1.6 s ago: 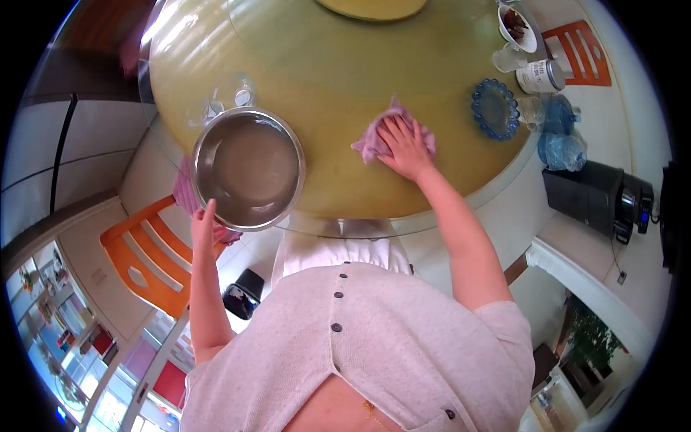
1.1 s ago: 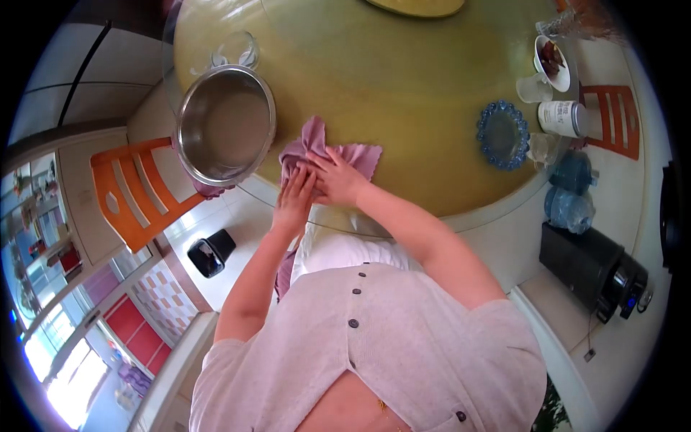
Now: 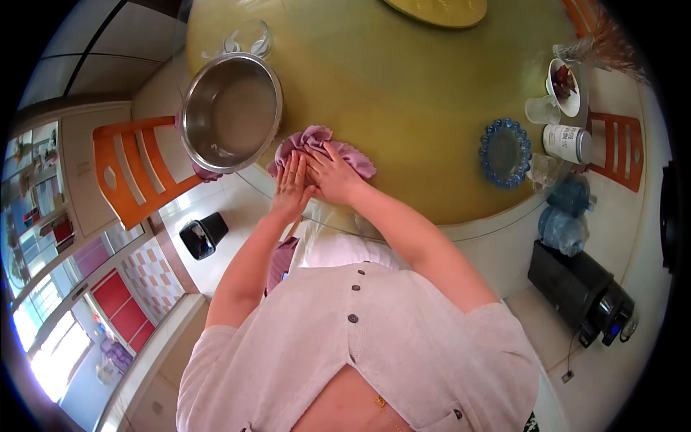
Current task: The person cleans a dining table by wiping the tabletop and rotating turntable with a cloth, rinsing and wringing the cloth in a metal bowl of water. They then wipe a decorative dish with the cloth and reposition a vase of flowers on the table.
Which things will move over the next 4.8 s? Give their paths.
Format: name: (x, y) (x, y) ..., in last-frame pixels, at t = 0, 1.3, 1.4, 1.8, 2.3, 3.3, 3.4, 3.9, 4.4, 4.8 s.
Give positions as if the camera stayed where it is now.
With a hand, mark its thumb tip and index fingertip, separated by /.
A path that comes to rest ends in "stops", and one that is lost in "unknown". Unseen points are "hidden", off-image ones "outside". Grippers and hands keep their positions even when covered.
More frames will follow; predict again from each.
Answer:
pink cloth: (322, 153) (397, 101) (416, 108) (410, 178) (330, 178) (397, 103) (398, 100) (416, 113) (388, 103) (442, 57)
glass turntable with yellow base: (436, 8) (436, 8) (436, 8) (436, 8) (436, 8) (436, 8) (436, 8) (436, 8) outside outside
left hand: (314, 189)/(301, 157) (412, 121)/(393, 90) (433, 137)/(421, 102) (401, 218)/(397, 180) (334, 211)/(306, 192) (401, 127)/(390, 97) (402, 122)/(391, 93) (352, 74)/(346, 70) (347, 58)/(349, 60) (344, 62)/(346, 63)
right hand: (311, 194)/(304, 163) (396, 122)/(394, 94) (418, 134)/(420, 107) (393, 212)/(398, 178) (323, 210)/(306, 188) (395, 126)/(396, 98) (398, 127)/(398, 101) (438, 118)/(422, 110) (388, 95)/(387, 90) (424, 60)/(442, 45)

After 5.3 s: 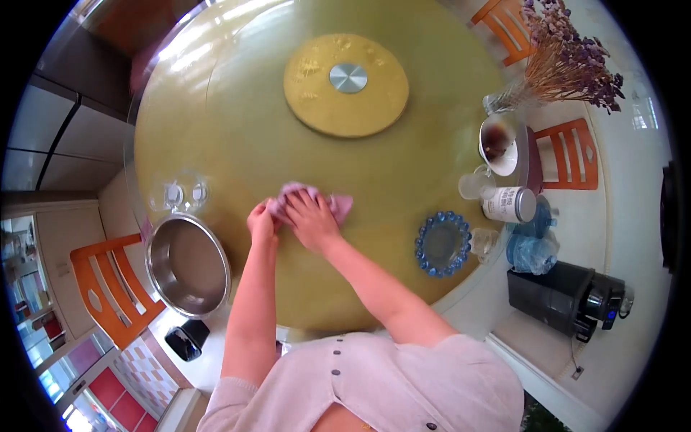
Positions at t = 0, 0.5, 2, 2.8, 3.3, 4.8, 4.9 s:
pink cloth: (308, 203) (364, 198) (404, 121) (385, 92) (396, 108) (326, 246) (332, 250)
glass turntable with yellow base: (348, 78) (347, 69) (320, 11) (328, 9) (323, 5) (303, 27) (303, 27)
left hand: (271, 200)/(272, 200) (267, 185)/(268, 186) (346, 110)/(354, 113) (326, 113)/(335, 114) (303, 105)/(315, 108) (303, 226)/(305, 221) (303, 239)/(305, 232)
right hand: (299, 230)/(293, 213) (356, 203)/(349, 187) (391, 129)/(420, 125) (380, 105)/(377, 85) (391, 119)/(406, 100) (335, 264)/(317, 251) (338, 258)/(325, 250)

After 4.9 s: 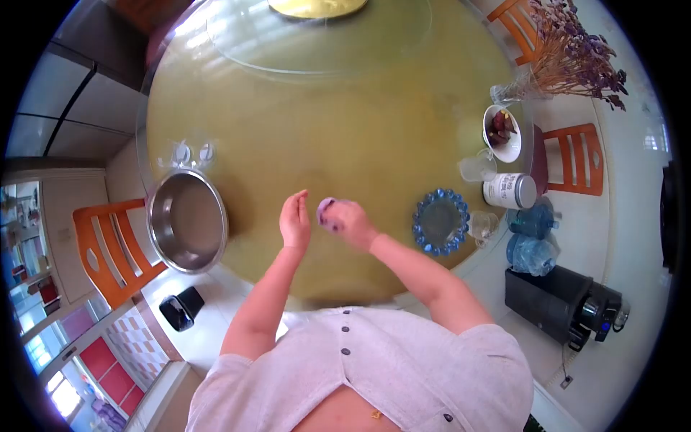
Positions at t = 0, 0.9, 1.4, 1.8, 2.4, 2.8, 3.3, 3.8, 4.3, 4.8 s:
pink cloth: (329, 214) (361, 213) (328, 256) (366, 224) (335, 262) (311, 250) (367, 245) (311, 320) (330, 298) (338, 284)
left hand: (302, 199)/(304, 193) (313, 255)/(313, 237) (326, 279)/(332, 268) (319, 282)/(332, 277) (321, 293)/(335, 292) (326, 311)/(341, 313) (327, 316)/(341, 318) (319, 307)/(330, 307) (200, 282)/(213, 271) (192, 224)/(184, 209)
right hand: (335, 222)/(323, 213) (369, 211)/(359, 207) (339, 271)/(326, 268) (368, 234)/(358, 219) (344, 257)/(334, 255) (321, 263)/(308, 261) (370, 254)/(360, 244) (321, 330)/(311, 325) (336, 295)/(327, 281) (343, 282)/(335, 264)

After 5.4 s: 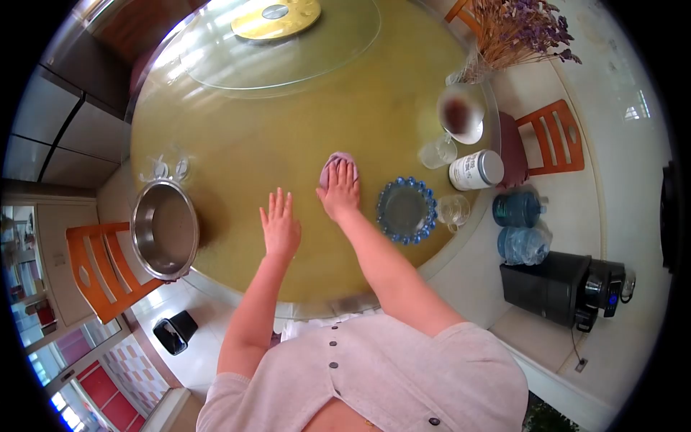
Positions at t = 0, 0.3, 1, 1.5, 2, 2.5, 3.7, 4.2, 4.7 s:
pink cloth: (339, 168) (368, 120) (319, 84) (356, 104) (312, 91) (290, 99) (322, 169) (279, 267) (304, 226)
left hand: (295, 222)/(288, 194) (321, 199)/(304, 176) (322, 196)/(302, 175) (310, 175)/(290, 152) (304, 165)/(284, 143) (303, 163)/(283, 141) (256, 234)/(250, 219) (255, 264)/(253, 251) (282, 324)/(296, 329)
right hand: (317, 189)/(333, 162) (344, 135)/(365, 114) (305, 101)/(311, 81) (343, 118)/(351, 98) (303, 104)/(306, 87) (283, 118)/(282, 99) (324, 172)/(317, 161) (293, 273)/(278, 268) (311, 247)/(300, 227)

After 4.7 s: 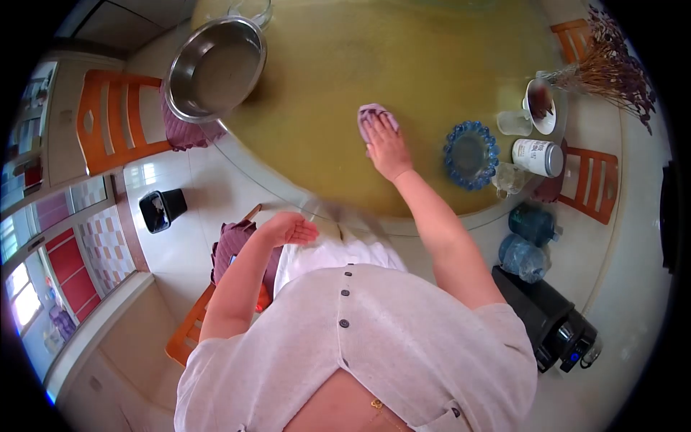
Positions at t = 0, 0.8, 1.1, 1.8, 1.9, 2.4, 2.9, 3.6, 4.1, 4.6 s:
pink cloth: (375, 120) (319, 133) (298, 128) (312, 163) (301, 163) (293, 202) (277, 185) (309, 156) (279, 203) (229, 123)
left hand: (303, 217)/(315, 229) (290, 207)/(305, 206) (280, 200)/(295, 198) (269, 203)/(282, 196) (265, 207)/(277, 198) (272, 219)/(285, 210) (274, 204)/(284, 197) (275, 205)/(285, 199) (263, 208)/(272, 201) (220, 167)/(229, 159)
right hand: (371, 145)/(370, 119) (328, 142)/(315, 134) (307, 144)/(295, 132) (318, 155)/(305, 149) (307, 157)/(295, 151) (298, 205)/(297, 204) (281, 189)/(282, 189) (316, 159)/(312, 153) (287, 197)/(275, 191) (234, 148)/(223, 132)

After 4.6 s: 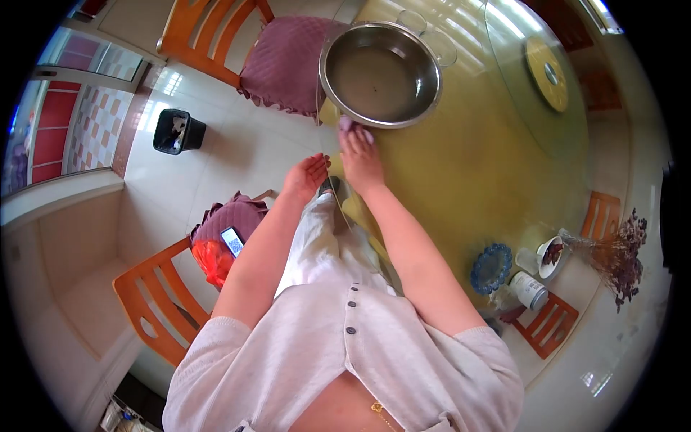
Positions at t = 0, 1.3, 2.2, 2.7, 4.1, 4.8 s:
pink cloth: (354, 129) (457, 289) (440, 216) (497, 137) (461, 223) (384, 269)
left hand: (310, 157)/(321, 155) (329, 208)/(333, 204) (427, 193)/(435, 182) (417, 170)/(425, 163) (358, 249)/(364, 261) (362, 249)/(371, 256)
right hand: (342, 153)/(342, 131) (447, 290)/(459, 287) (415, 228)/(445, 213) (454, 135)/(477, 126) (454, 236)/(459, 222) (390, 285)/(388, 275)

